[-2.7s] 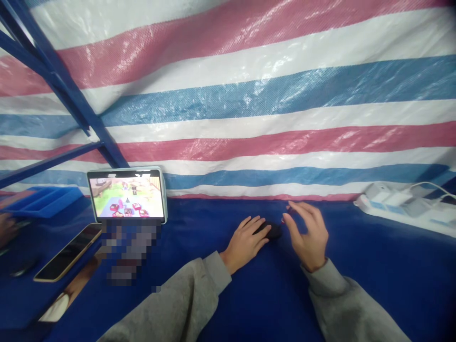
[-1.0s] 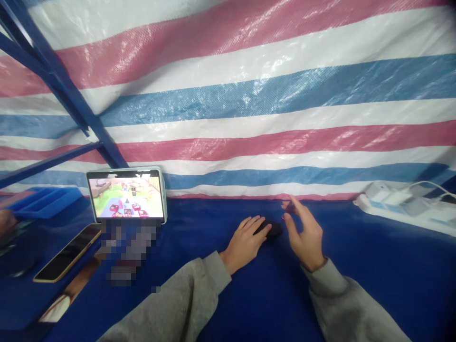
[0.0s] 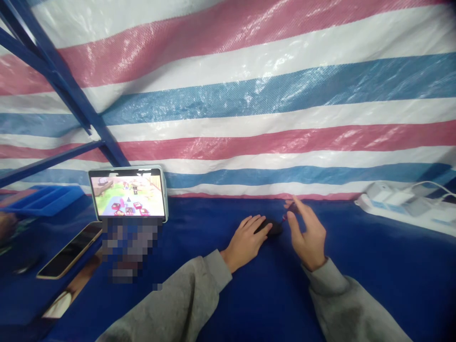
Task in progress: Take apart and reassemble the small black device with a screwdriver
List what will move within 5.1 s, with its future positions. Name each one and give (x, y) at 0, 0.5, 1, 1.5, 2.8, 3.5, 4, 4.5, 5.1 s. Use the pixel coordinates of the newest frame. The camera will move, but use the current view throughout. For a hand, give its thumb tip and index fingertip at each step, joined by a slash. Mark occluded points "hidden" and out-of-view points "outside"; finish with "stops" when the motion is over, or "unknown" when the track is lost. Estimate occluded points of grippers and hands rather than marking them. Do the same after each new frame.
right hand: (291, 214)/(292, 196) (291, 215)/(291, 201) (292, 215)/(289, 201) (292, 214)/(291, 201) (294, 216)/(289, 203) (297, 214)/(297, 204) stops

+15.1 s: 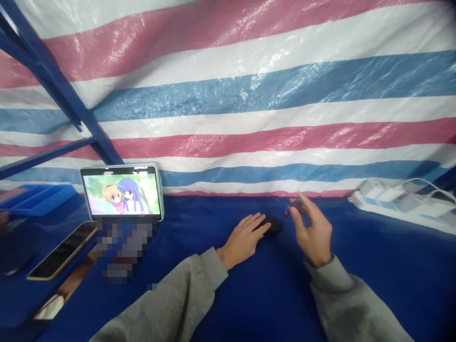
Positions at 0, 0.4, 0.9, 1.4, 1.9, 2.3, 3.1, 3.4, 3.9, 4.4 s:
right hand: (293, 209)/(296, 192) (293, 210)/(294, 193) (292, 212)/(291, 195) (291, 212)/(292, 195) (288, 211)/(288, 197) (290, 210)/(292, 194) (291, 211)/(291, 192) (292, 211)/(290, 195) stops

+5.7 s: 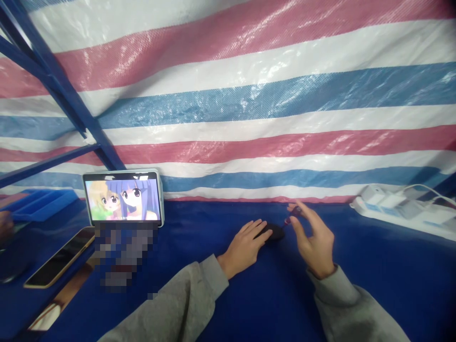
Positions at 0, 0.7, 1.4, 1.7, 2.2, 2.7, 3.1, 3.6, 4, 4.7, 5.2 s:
black computer mouse: (271, 233) (271, 233) (259, 225) (258, 223) (265, 230) stops
small red and blue screwdriver: (290, 218) (295, 216) (275, 239) (266, 259) stops
left hand: (261, 242)/(272, 232) (262, 242)/(273, 233) (255, 233)/(260, 219) (254, 223)/(256, 216) (256, 224)/(260, 220) (255, 230)/(260, 228) (257, 231)/(260, 231) stops
right hand: (293, 218)/(294, 201) (298, 217)/(303, 200) (276, 239)/(282, 232) (275, 259)/(276, 255) (269, 236)/(265, 218) (267, 241)/(264, 224) stops

